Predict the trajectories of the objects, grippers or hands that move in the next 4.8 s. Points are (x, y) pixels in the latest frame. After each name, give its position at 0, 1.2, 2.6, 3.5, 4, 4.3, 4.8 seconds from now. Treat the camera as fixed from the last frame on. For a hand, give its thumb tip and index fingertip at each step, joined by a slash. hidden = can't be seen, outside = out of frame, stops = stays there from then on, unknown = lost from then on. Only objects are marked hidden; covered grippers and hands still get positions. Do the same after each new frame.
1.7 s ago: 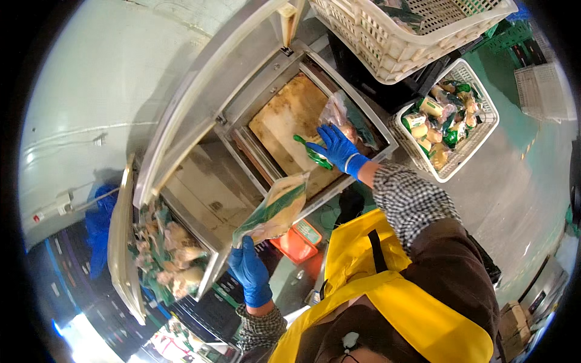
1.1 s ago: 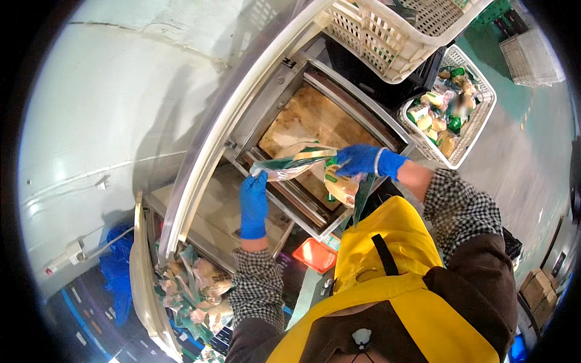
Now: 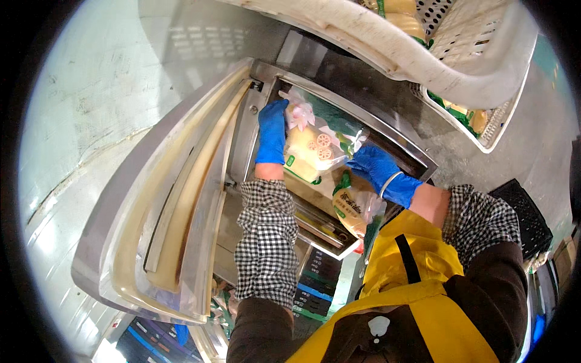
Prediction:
green and clear bag of lotus root: (358, 207) (357, 206) (351, 227) (478, 178) (485, 110) (483, 112) (494, 157)
clear vacuum sealer lid with yellow sticker: (159, 200) (159, 200) (209, 214) (325, 169) (324, 159) (329, 160) (322, 179)
left hand: (285, 103)/(289, 101) (306, 118)/(298, 126) (187, 300)/(171, 279) (372, 223)/(342, 214) (363, 230)/(335, 219) (364, 229)/(338, 219) (370, 225)/(342, 216)
right hand: (350, 160)/(349, 160) (355, 167)/(352, 131) (360, 215)/(357, 213) (506, 201)/(507, 195) (499, 117)/(499, 121) (497, 123)/(497, 123) (539, 176)/(537, 168)

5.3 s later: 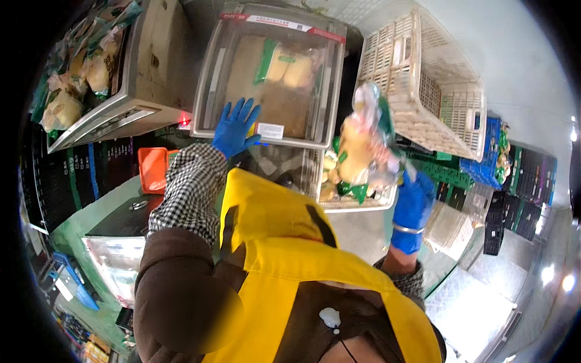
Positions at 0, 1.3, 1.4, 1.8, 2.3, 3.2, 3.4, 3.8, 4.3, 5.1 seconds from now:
green and clear bag of lotus root: (365, 145) (438, 219) (432, 212) (442, 230) (465, 225) (471, 205) (468, 198) (466, 193) (450, 163) (390, 238)
left hand: (259, 135)/(258, 107) (424, 144)/(448, 112) (418, 143)/(432, 123) (417, 144)/(426, 139) (469, 135)/(466, 144) (424, 115)/(435, 119) (407, 106)/(415, 106) (375, 78)/(384, 75) (331, 48)/(365, 51) (336, 214)/(332, 156)
right hand: (404, 176)/(402, 173) (485, 168)/(481, 159) (484, 169)/(479, 162) (484, 192)/(483, 185) (495, 210)/(494, 202) (496, 199)/(500, 194) (498, 195)/(501, 191) (491, 192)/(493, 189) (479, 165)/(482, 157) (408, 147)/(392, 140)

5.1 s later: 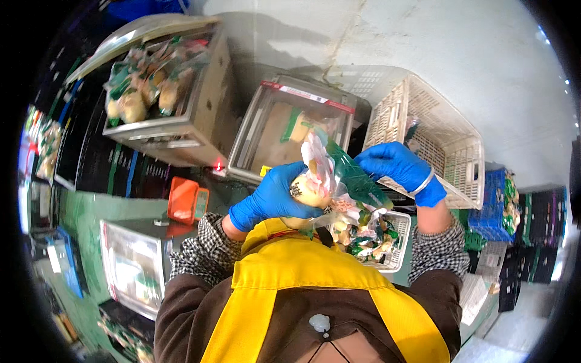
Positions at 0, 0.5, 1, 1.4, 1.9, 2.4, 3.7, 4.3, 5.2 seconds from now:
green and clear bag of lotus root: (329, 180) (330, 309) (364, 280) (369, 244) (380, 243) (377, 244) hidden hidden hidden
green and clear bag of lotus root: hidden hidden hidden hidden hidden hidden (122, 90) (207, 160) (191, 202)
left hand: (319, 212)/(320, 174) (312, 287)/(300, 253) (284, 262)/(267, 245) (253, 278)/(247, 276) (293, 252)/(288, 246) (257, 242)/(251, 239) (107, 101)/(103, 100) (215, 184)/(188, 176) (161, 226)/(158, 223)
right hand: (366, 162)/(359, 163) (335, 266)/(338, 258) (330, 268)/(338, 261) (346, 244)/(346, 246) (357, 252)/(359, 255) (320, 218)/(320, 222) (264, 147)/(265, 144) (222, 153)/(216, 138) (216, 176)/(215, 175)

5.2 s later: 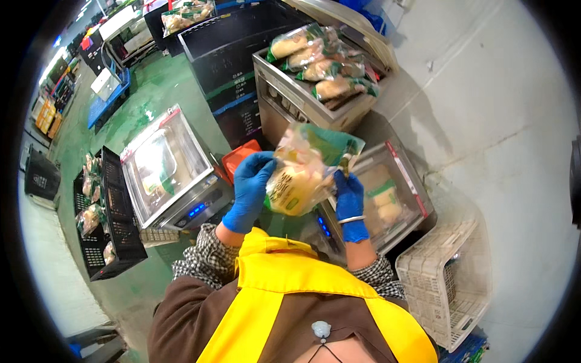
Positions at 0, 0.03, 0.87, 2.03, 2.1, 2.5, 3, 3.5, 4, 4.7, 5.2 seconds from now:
green and clear bag of lotus root: (307, 171) (300, 166) (186, 153) (176, 232) (178, 240) (147, 239) (120, 236) (130, 258) (159, 261) (155, 262) (154, 254)
green and clear bag of lotus root: (295, 42) (295, 42) (295, 42) (286, 34) (265, 36) (179, 182) (141, 196) (163, 234) (176, 238) (167, 229) (169, 226)
green and clear bag of lotus root: (159, 186) (159, 186) (159, 186) (159, 186) (159, 186) (159, 186) (159, 186) (159, 186) (158, 199) (100, 238) (105, 232)
left hand: (271, 162)/(272, 158) (263, 158)/(263, 154) (161, 179)/(159, 172) (137, 245)/(151, 249) (137, 243)/(150, 249) (159, 212)/(157, 204) (122, 218)/(121, 216) (139, 249)/(140, 247) (161, 258)/(165, 260) (156, 245)/(160, 247) (156, 240)/(160, 243)
right hand: (336, 173)/(334, 171) (330, 168)/(327, 167) (207, 130)/(203, 134) (287, 25)/(285, 27) (279, 26)/(275, 30) (169, 152)/(168, 155) (139, 177)/(139, 180) (172, 205)/(171, 204) (168, 199)/(154, 185) (93, 233)/(97, 228) (127, 186)/(115, 174)

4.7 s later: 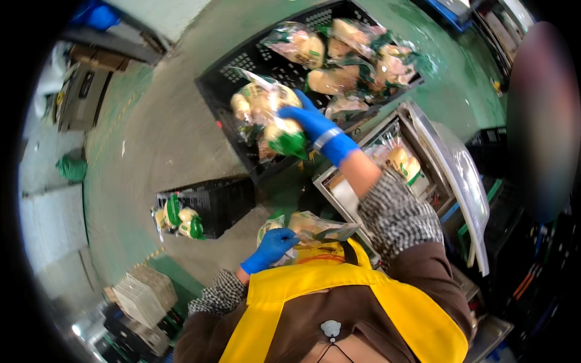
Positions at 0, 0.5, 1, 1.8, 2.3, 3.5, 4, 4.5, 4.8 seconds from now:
green and clear bag of lotus root: (274, 236) (281, 225) (280, 230) (290, 208) (379, 222) (377, 205) (377, 206) (379, 212) (377, 206)
green and clear bag of lotus root: (318, 229) (325, 213) (317, 222) (349, 211) (423, 205) (390, 158) (389, 160) (387, 160) (396, 156)
green and clear bag of lotus root: (277, 118) (286, 106) stops
green and clear bag of lotus root: (399, 162) (399, 160) (386, 162) (302, 89) stops
left hand: (297, 240)/(296, 241) (303, 231)/(300, 232) (303, 235)/(299, 242) (312, 222)/(307, 224) (402, 208)/(401, 208) (368, 165)/(373, 164) (366, 163)/(372, 162) (366, 173)/(373, 178) (365, 175)/(373, 183)
right hand: (280, 114)/(290, 94) (370, 156)/(387, 130) (380, 176)/(396, 142) (338, 134)/(328, 125) (426, 200)/(424, 194) (401, 134)/(403, 140) (400, 130)/(402, 138) (407, 165)/(410, 159) (375, 245)/(384, 229)

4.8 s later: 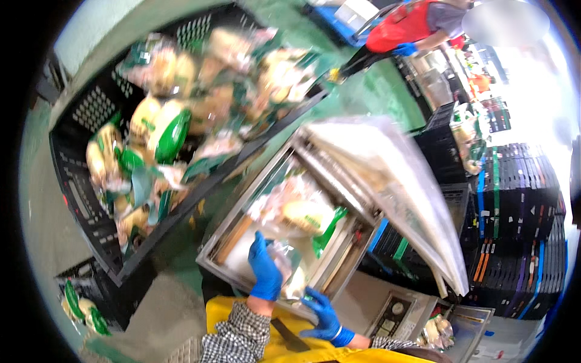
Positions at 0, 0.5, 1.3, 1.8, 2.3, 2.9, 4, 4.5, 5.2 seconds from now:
green and clear bag of lotus root: (287, 268) (304, 265) (273, 254) (267, 251) (266, 253) (267, 249) (267, 259) stops
clear domed vacuum sealer lid: (399, 191) (399, 191) (399, 191) (399, 191) (399, 191) (399, 191) (399, 191) (293, 238) (296, 223)
left hand: (260, 235)/(273, 243) (276, 249)/(278, 245) (235, 268)/(238, 270) (227, 257)/(223, 269) (256, 262)/(228, 245) (255, 259)/(228, 241) (204, 283)/(187, 272) (187, 290)/(178, 282) (90, 209)/(75, 186)
right hand: (299, 317)/(304, 298) (334, 283)/(336, 281) (294, 219)/(296, 218) (281, 207)/(282, 204) (279, 203)/(281, 202) (279, 201)/(280, 200) (463, 260)/(481, 227) (239, 296)/(222, 276) (233, 283)/(219, 268)

